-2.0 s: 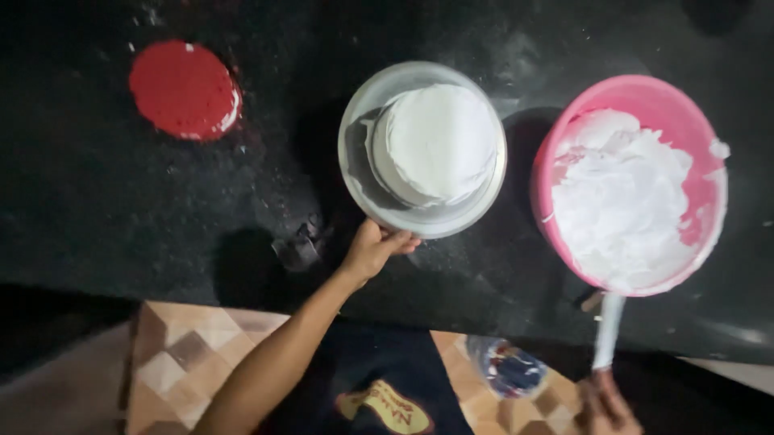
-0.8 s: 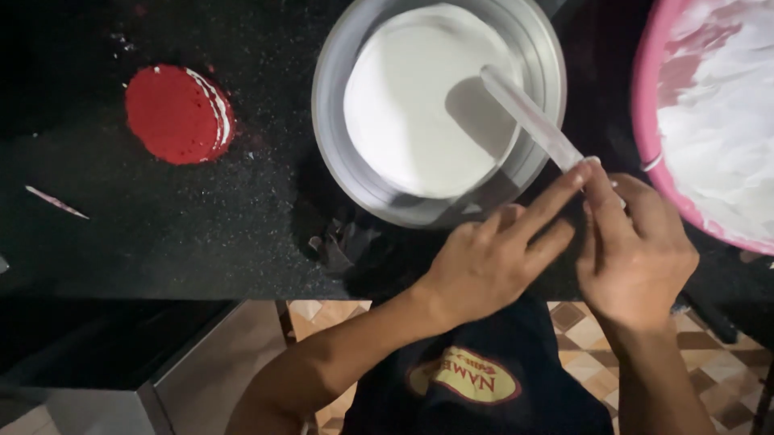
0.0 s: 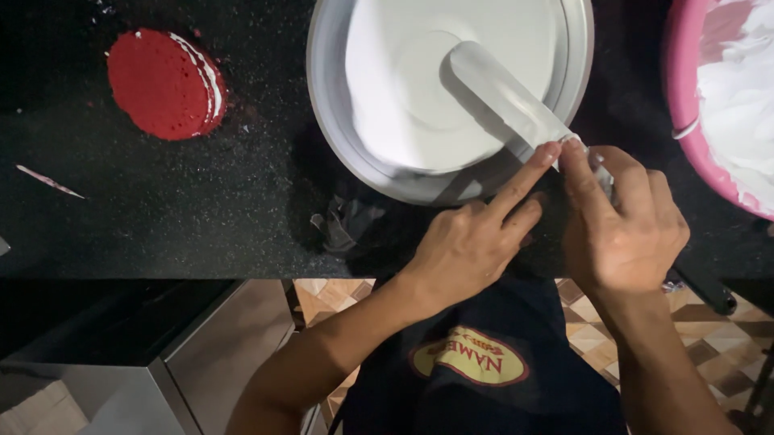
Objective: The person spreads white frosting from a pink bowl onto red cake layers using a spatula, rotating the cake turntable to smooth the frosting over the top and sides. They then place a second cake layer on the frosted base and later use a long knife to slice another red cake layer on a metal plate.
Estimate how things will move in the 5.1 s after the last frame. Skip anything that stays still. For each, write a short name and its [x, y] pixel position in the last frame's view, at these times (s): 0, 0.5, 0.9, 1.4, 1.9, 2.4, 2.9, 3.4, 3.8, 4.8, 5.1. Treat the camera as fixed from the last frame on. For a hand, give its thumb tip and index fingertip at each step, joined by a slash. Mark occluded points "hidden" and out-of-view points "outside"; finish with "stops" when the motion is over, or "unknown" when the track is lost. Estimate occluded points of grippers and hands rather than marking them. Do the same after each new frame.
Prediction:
long metal icing spatula: [559, 140] [553, 139] [550, 137] [540, 136] [532, 136] [565, 202] [667, 291] [239, 215] [331, 308] [584, 78] [583, 83]
round metal cake turntable: [449, 66] [449, 66] [449, 66] [449, 66] [449, 66] [449, 66] [449, 66] [449, 66] [449, 66] [392, 76] [398, 75]
white frosted cake: [450, 65] [450, 65] [450, 65] [450, 65] [450, 65] [450, 65] [450, 65] [450, 65] [450, 65] [424, 55] [420, 56]
dark gray wiping cloth: [345, 225] [345, 225] [345, 225] [345, 225] [345, 225] [345, 225] [336, 175] [302, 209] [279, 228] [240, 222] [240, 222]
left hand: [512, 226]/[529, 200] [508, 227]/[526, 199] [514, 227]/[524, 200] [509, 227]/[524, 196] [506, 231]/[523, 195] [481, 258]/[471, 248] [370, 195]/[350, 160] [292, 240]/[272, 217] [243, 220]/[233, 211] [315, 178]/[332, 158] [318, 175]/[336, 154]
right hand: [577, 171]/[570, 138] [577, 176]/[564, 139] [582, 179]/[563, 139] [574, 178]/[559, 145] [565, 179]/[548, 140] [592, 243]/[587, 219] [642, 316]/[677, 289] [322, 258]/[294, 202] [389, 354]/[358, 301] [613, 152]/[607, 110] [609, 150]/[603, 109]

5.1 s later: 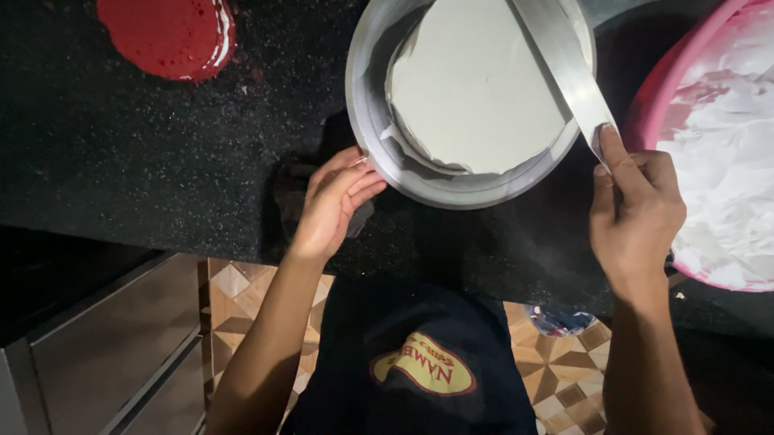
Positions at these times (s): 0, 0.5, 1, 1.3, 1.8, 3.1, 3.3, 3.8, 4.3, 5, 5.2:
long metal icing spatula: [593, 115] [540, 146] [423, 213] [359, 232] [375, 306] [703, 205] [634, 234] [557, 301] [553, 294] [547, 289] [545, 289]
round metal cake turntable: [469, 87] [482, 77] [477, 98] stops
white frosted cake: [484, 75] [501, 67] [505, 88] stops
dark gray wiping cloth: [300, 199] [300, 199] [301, 190] [296, 232] [274, 269] [437, 218] stops
left hand: [356, 164]/[370, 149] [368, 161]/[381, 146] [369, 191]/[353, 147] [304, 231]/[290, 209] [285, 234]/[244, 225] [518, 306]/[526, 315] [539, 347]/[545, 357] [525, 388]/[546, 398] [542, 381]/[548, 396] [538, 391]/[546, 395] [534, 390]/[539, 394]
right hand: [606, 170]/[606, 137] [563, 194]/[557, 161] [470, 246]/[446, 219] [392, 273]/[380, 241] [395, 337]/[395, 314] [734, 224]/[681, 189] [694, 215]/[635, 193] [590, 277]/[529, 264] [578, 272]/[526, 267] [570, 269]/[519, 266] [569, 268]/[515, 264]

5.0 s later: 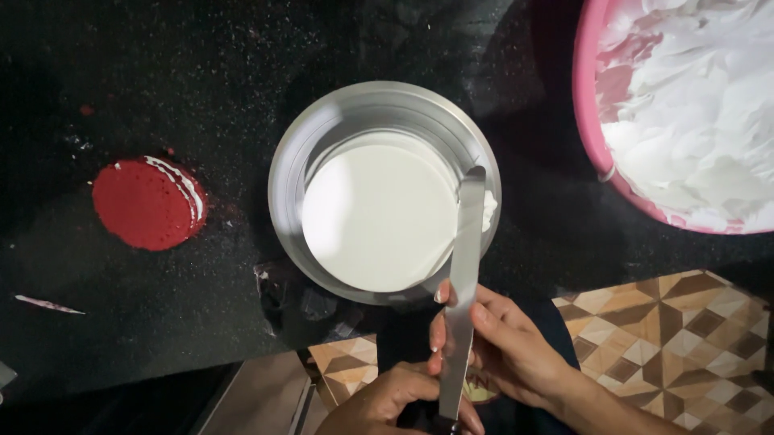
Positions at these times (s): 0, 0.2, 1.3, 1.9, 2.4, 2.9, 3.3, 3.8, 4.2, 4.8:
long metal icing spatula: [460, 326] [458, 326] [630, 216] [508, 318] [515, 313] [514, 316] [509, 319] [507, 321] [507, 323] [683, 214]
left hand: outside/[470, 427] outside/[465, 426] [501, 281]/[507, 277] unknown
right hand: [478, 304]/[442, 301] [477, 303]/[439, 300] [653, 225]/[611, 198] [534, 278]/[485, 274] [534, 278]/[489, 274] [531, 278]/[490, 275] [526, 280]/[486, 279] [521, 280]/[485, 283] [522, 281]/[485, 284] [703, 197]/[671, 203]

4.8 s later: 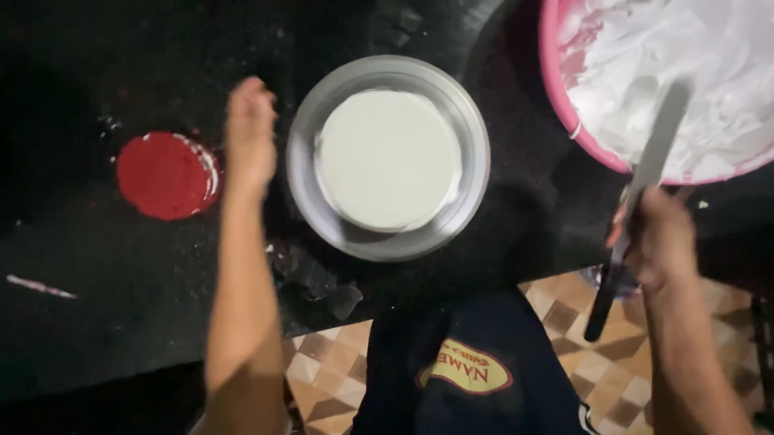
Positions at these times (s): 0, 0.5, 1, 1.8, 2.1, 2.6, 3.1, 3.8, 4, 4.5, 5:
long metal icing spatula: [635, 211] [495, 246] [471, 258] [620, 280] [611, 246] [504, 209] [466, 255] [456, 253] stops
round metal cake turntable: [388, 158] [388, 158] [388, 158] [388, 146] [356, 128] [381, 147] stops
white frosted cake: [388, 160] [388, 160] [388, 160] [393, 137] [353, 121] [376, 146] stops
left hand: [266, 112]/[274, 104] [425, 288]/[424, 268] [381, 292]/[381, 277] [306, 174]/[316, 167] [268, 151]/[281, 140] [472, 311]/[482, 322] [448, 313]/[458, 318] [446, 303]/[456, 312] stops
right hand: [650, 193]/[622, 202] [497, 249]/[496, 216] [470, 260]/[468, 226] [604, 303]/[628, 281] [602, 261]/[605, 237] [534, 161]/[496, 157] [482, 212]/[443, 222] [468, 216]/[434, 225] [469, 215]/[433, 224] [467, 221]/[434, 229] [465, 223]/[432, 233]

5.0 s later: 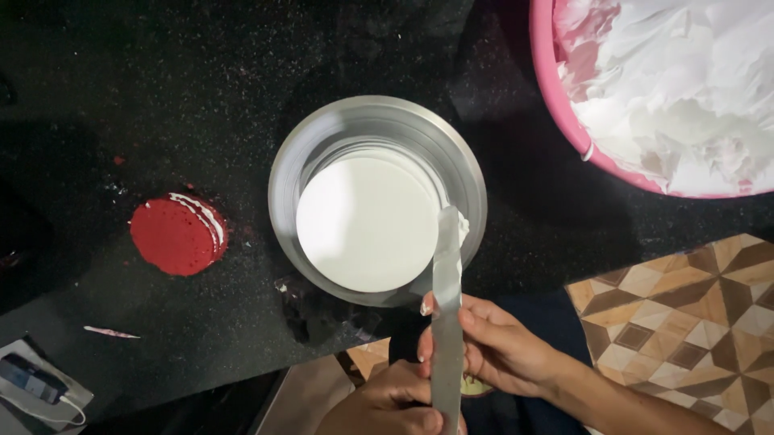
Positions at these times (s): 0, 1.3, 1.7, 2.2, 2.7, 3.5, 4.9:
long metal icing spatula: [446, 350] [440, 358] [441, 356] [669, 189] [520, 259] [491, 268] [540, 197]
round metal cake turntable: [377, 202] [377, 202] [377, 202] [362, 134] [399, 129] stops
white frosted cake: [368, 224] [368, 224] [368, 224] [349, 147] [451, 78] stops
left hand: [434, 416]/[447, 432] [429, 422]/outside [425, 413]/[437, 434] [222, 93]/[237, 83] [437, 294]/[440, 274] [391, 276]/[392, 259] [493, 296]/[504, 308]
right hand: [463, 307]/[425, 308] [454, 311]/[419, 315] [458, 308]/[421, 309] [699, 174]/[665, 185] [519, 258]/[525, 215] [490, 264]/[489, 222] [583, 168]/[542, 155]

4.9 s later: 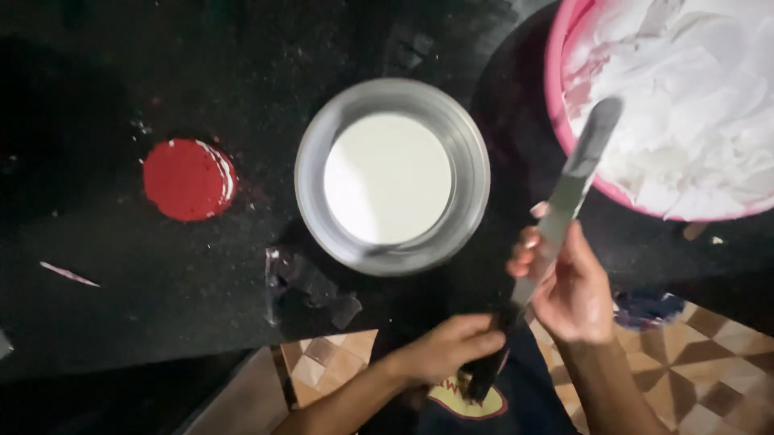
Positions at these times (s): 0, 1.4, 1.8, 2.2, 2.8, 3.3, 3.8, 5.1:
long metal icing spatula: [544, 248] [499, 289] [497, 291] [496, 294] [498, 296] [496, 296] [495, 294] [637, 214]
round metal cake turntable: [392, 176] [392, 176] [392, 176] [392, 176] [392, 176] [392, 176] [392, 176] [418, 138]
white frosted cake: [387, 179] [387, 179] [387, 179] [387, 179] [387, 179] [387, 179] [387, 179] [423, 130]
left hand: [497, 342]/[507, 356] [489, 350]/[489, 367] [491, 351]/[495, 371] [489, 352]/[494, 371] [494, 346]/[500, 371] [493, 340]/[499, 370] [490, 337]/[498, 370] [349, 181]/[365, 181]
right hand: [584, 224]/[546, 209] [514, 255]/[476, 260] [512, 258]/[473, 263] [510, 259]/[474, 264] [509, 263]/[472, 267] [507, 264]/[472, 270] [506, 262]/[471, 269] [680, 167]/[622, 165]

